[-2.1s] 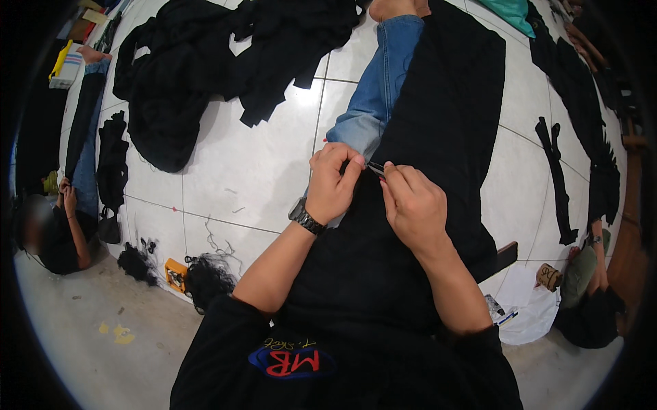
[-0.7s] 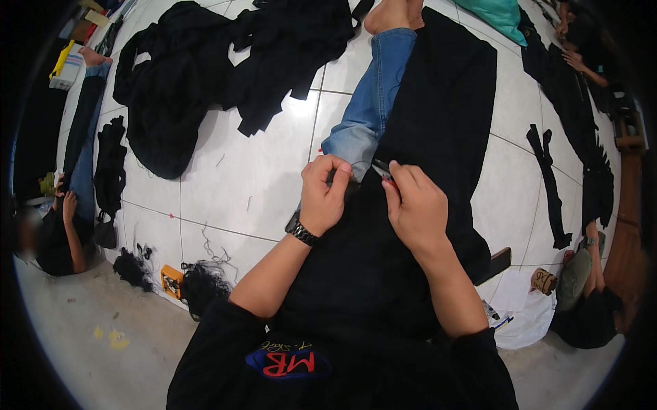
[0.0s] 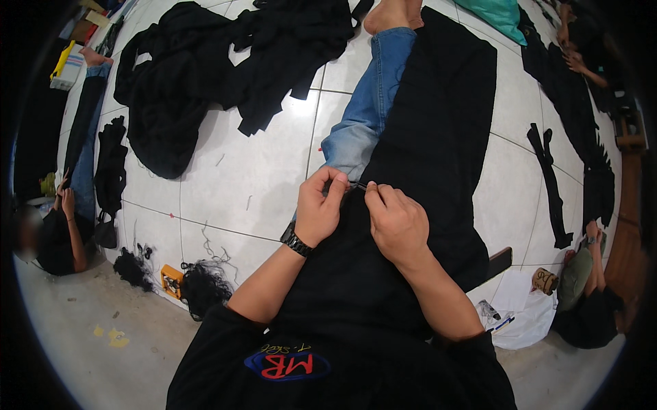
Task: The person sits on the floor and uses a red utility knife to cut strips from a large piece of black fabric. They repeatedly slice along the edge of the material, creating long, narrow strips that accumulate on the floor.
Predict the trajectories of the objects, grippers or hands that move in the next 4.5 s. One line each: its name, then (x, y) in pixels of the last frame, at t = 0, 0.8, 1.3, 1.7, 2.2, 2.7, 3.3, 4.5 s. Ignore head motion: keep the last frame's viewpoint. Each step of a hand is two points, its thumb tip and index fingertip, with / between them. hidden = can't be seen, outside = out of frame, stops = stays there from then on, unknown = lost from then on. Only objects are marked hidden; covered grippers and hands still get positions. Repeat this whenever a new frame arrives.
red thread snips: (360, 187) (420, 191) (372, 207) (351, 203) (463, 187) (408, 159) (387, 148) (513, 191)
large black fabric piece: (427, 154) (425, 154) (428, 155) (427, 160) (420, 165) (432, 142) (432, 139) (429, 150)
left hand: (343, 175)/(345, 184) (241, 228)/(235, 219) (332, 185)/(329, 190) (332, 185)/(331, 192) (220, 242)/(209, 222) (370, 136)/(368, 143) (363, 134)/(364, 141) (240, 210)/(227, 195)
right hand: (374, 199)/(374, 188) (407, 195)/(416, 178) (373, 215)/(376, 200) (362, 213)/(359, 201) (447, 187)/(456, 173) (409, 165)/(415, 150) (396, 157)/(397, 144) (496, 181)/(501, 177)

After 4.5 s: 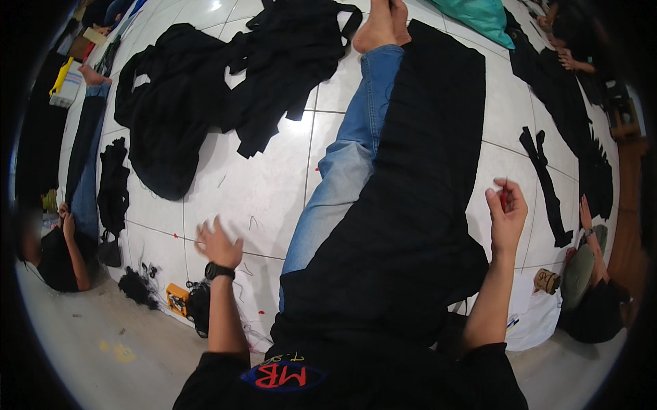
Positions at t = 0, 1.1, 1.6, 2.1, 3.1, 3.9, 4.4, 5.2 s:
red thread snips: (505, 197) (481, 213) (405, 179) (425, 198) (395, 201) (417, 228) (402, 227) (401, 226)
large black fabric piece: (421, 164) (421, 164) (437, 170) (433, 174) (432, 184) (431, 191) (442, 196) (445, 193)
left hand: (243, 229)/(229, 214) (369, 194)/(360, 179) (385, 167)/(383, 174) (369, 177)/(374, 176) (377, 190)/(378, 199) (372, 207)/(378, 201) (363, 210)/(360, 217) (359, 214)/(357, 222)
right hand: (487, 189)/(493, 184) (466, 221)/(474, 195) (413, 188)/(413, 180) (421, 202)/(429, 188) (406, 208)/(406, 206) (410, 232)/(418, 220) (401, 235)/(410, 224) unknown

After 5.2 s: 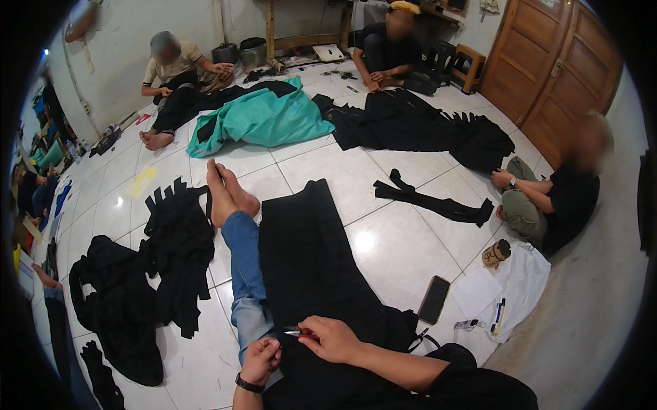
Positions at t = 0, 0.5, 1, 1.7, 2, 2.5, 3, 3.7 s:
red thread snips: (300, 333) (298, 333) (294, 344) (295, 346) (290, 345) (300, 355) (304, 353) (351, 315)
large black fabric piece: (320, 292) (321, 294) (320, 295) (309, 312) (307, 311) (307, 314) (304, 308) (306, 304)
left hand: (275, 341)/(278, 348) (272, 342)/(278, 349) (272, 345)/(278, 351) (273, 346)/(281, 352) (275, 345)/(283, 350) (268, 350)/(276, 353) (245, 368)/(253, 371) (294, 339)/(269, 318)

